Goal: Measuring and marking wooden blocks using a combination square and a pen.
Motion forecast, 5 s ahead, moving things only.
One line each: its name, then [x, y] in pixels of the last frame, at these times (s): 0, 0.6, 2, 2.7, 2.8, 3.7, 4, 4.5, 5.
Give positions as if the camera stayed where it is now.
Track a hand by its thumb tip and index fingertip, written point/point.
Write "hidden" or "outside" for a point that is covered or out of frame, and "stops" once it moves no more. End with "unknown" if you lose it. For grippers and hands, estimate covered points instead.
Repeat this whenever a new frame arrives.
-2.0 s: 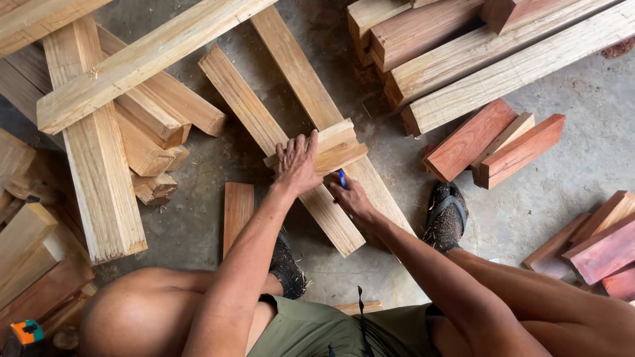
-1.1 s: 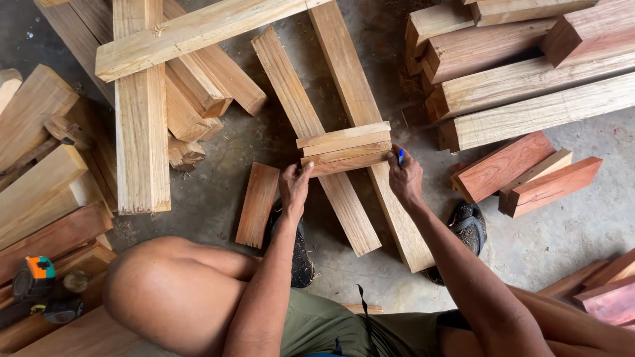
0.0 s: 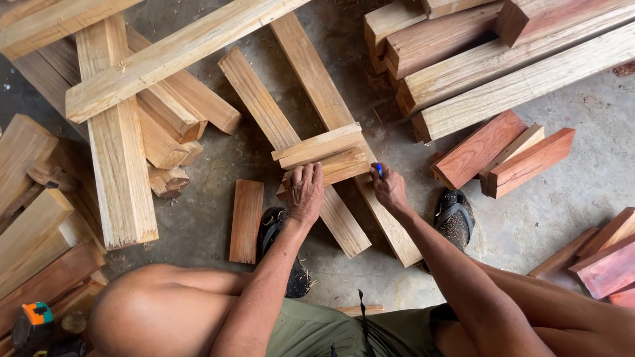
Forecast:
blue-capped pen: [379, 172] [383, 169] [365, 166] [393, 142] [392, 147] [391, 155] [391, 153] [368, 150] [424, 139]
thin reddish-brown wooden block: [246, 221] [246, 221] [246, 221] [246, 221] [246, 221] [246, 221] [244, 219] [205, 152] [331, 138]
pale wooden block: [317, 145] [317, 145] [317, 145] [336, 167] [335, 166] [345, 161] stops
pair of tan wooden blocks: [328, 168] [319, 103] [333, 144] [332, 146] [332, 147] [337, 143] stops
left hand: [322, 184]/[319, 160] [305, 115]/[305, 99] [308, 133]/[299, 123] [325, 185]/[321, 137] [326, 189]/[321, 137] [165, 255]/[154, 244] [249, 251]/[224, 243] [185, 221]/[201, 185] [260, 137]/[279, 154]
right hand: [372, 167]/[374, 164] [375, 165]/[374, 163] [354, 170]/[352, 174] [380, 142]/[387, 148] [382, 149]/[386, 154] [377, 154]/[378, 154] [373, 154]/[374, 151] [350, 144]/[346, 142] [422, 112]/[406, 124]

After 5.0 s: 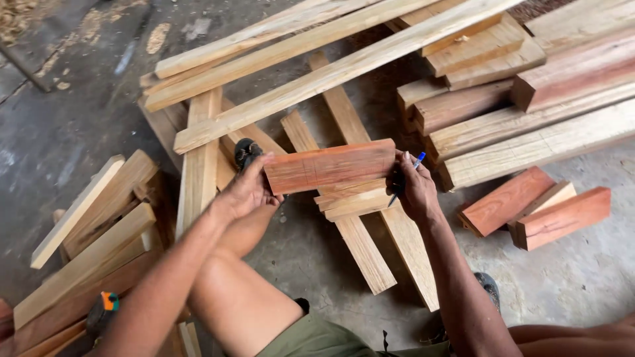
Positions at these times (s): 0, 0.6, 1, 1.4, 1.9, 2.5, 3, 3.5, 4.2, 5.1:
blue-capped pen: [409, 176] [433, 209] [415, 207] [410, 209] [408, 211] [413, 216] [417, 201] hidden hidden outside
combination square: hidden [521, 323] [521, 323] [521, 323] [521, 323] [521, 323] [521, 323] [521, 323] outside outside
thin reddish-brown wooden block: [330, 167] [363, 214] [354, 209] [356, 204] [353, 207] [349, 207] [368, 195] [379, 192] [353, 207] [384, 204]
pale wooden block: [357, 203] [357, 203] [357, 203] [357, 203] [357, 203] [357, 203] [359, 185] [360, 172] [342, 184] [367, 181]
pair of tan wooden blocks: [352, 188] [352, 188] [352, 188] [352, 188] [352, 188] [352, 188] [353, 171] [361, 158] [342, 169] [363, 167]
left hand: [274, 159]/[290, 176] [313, 214]/[324, 222] [303, 208]/[315, 214] [322, 208]/[317, 213] [320, 208]/[312, 212] [313, 204]/[288, 197] [365, 210]/[368, 160] [369, 204]/[378, 159] [359, 211]/[363, 166] [377, 210]/[380, 169]
right hand: [406, 153]/[395, 162] [415, 194]/[408, 200] [405, 194]/[399, 199] [401, 191]/[395, 198] [400, 194]/[394, 199] [404, 198]/[401, 203] [410, 198]/[407, 202] [447, 213]/[446, 195] outside outside

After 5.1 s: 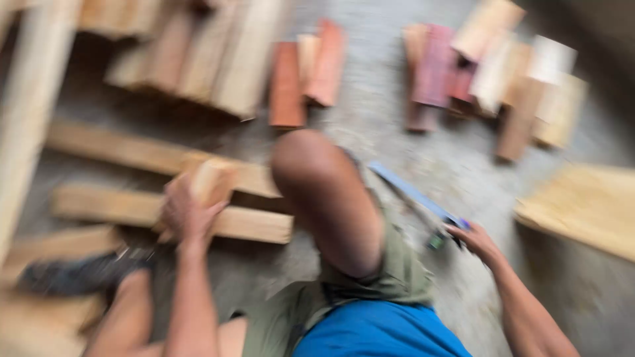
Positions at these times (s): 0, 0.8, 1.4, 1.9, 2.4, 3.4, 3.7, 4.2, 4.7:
blue-capped pen: [463, 225] [357, 211] [262, 199] [259, 193] [256, 193] [262, 184] [241, 130] [211, 153] [202, 158]
combination square: [424, 201] [309, 190] [209, 181] [210, 171] stops
pale wooden block: [204, 184] [209, 184] [201, 191] [198, 194] [199, 193] [200, 195] stops
pair of tan wooden blocks: [187, 178] [192, 177] [185, 186] [184, 186] [184, 185] [185, 187] [186, 189] [184, 193] [181, 195]
left hand: [224, 205]/[183, 176] [232, 195]/[183, 166] [210, 186]/[172, 175] [231, 195]/[202, 171] [228, 194]/[204, 173] [229, 198]/[203, 175] [231, 199]/[206, 178] [233, 203]/[208, 174] [231, 205]/[207, 180]
right hand: [446, 226]/[455, 236] [460, 131]/[456, 141] [244, 198]/[242, 192] [242, 194]/[242, 184] [240, 196]/[235, 179] [248, 185]/[249, 175] [236, 107]/[226, 119] [201, 159]/[195, 155] [193, 165]/[185, 159]

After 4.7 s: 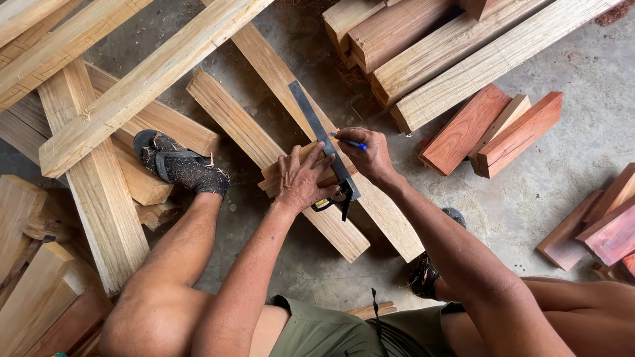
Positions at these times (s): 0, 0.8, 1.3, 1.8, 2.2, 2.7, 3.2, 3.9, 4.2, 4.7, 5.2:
blue-capped pen: [350, 143] [357, 145] [360, 152] [359, 159] [364, 166] [365, 165] [350, 133] [365, 170] stops
right hand: [340, 144]/[336, 134] [346, 151]/[341, 145] [352, 157]/[346, 150] [349, 160]/[344, 151] [353, 169]/[349, 160] [357, 167]/[352, 163] [340, 142]/[338, 140] [357, 179]/[352, 179] [362, 178]/[357, 175] stops

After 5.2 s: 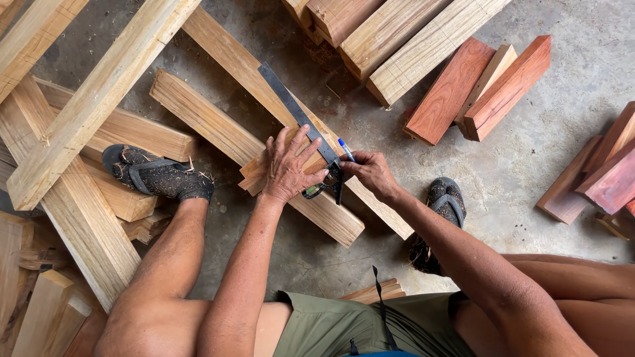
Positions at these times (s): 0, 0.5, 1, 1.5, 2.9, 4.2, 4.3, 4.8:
blue-capped pen: [347, 152] [347, 152] [348, 150] [364, 124] [333, 126] [348, 147] stops
right hand: [343, 165]/[339, 160] [342, 164]/[338, 160] [343, 163]/[338, 160] [354, 124]/[353, 131] [319, 127]/[313, 119] [335, 154]/[331, 148] stops

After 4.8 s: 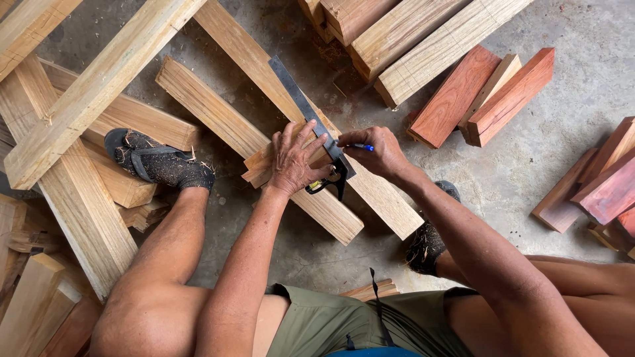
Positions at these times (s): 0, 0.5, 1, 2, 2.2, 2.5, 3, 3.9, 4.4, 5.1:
blue-capped pen: [359, 146] [393, 132] [358, 158] [317, 216] [326, 215] [327, 200] [329, 199] [328, 193] stops
combination square: [319, 127] [321, 126] [317, 131] [264, 187] [271, 188] [270, 172] stops
thin reddish-brown wooden block: [316, 161] [318, 157] [314, 163] [283, 192] [283, 192] [283, 192] [288, 194] [292, 195] stops
pale wooden block: [303, 153] [302, 151] [302, 156] [283, 173] [283, 173] [283, 173] [284, 172] [289, 175] stops
pair of tan wooden blocks: [290, 141] [289, 138] [290, 143] [272, 161] stops
left hand: [334, 171]/[326, 139] [330, 168]/[327, 138] [329, 173]/[324, 139] [272, 196]/[279, 184] [279, 197]/[285, 187] [258, 205]/[217, 191] [312, 188]/[307, 158] [320, 186]/[303, 157] stops
right hand: [344, 149]/[339, 141] [379, 126]/[373, 135] [343, 167]/[338, 165] [321, 211]/[305, 194] [325, 211]/[310, 197] [329, 196]/[312, 184] [332, 195]/[312, 184] [327, 197]/[310, 180] stops

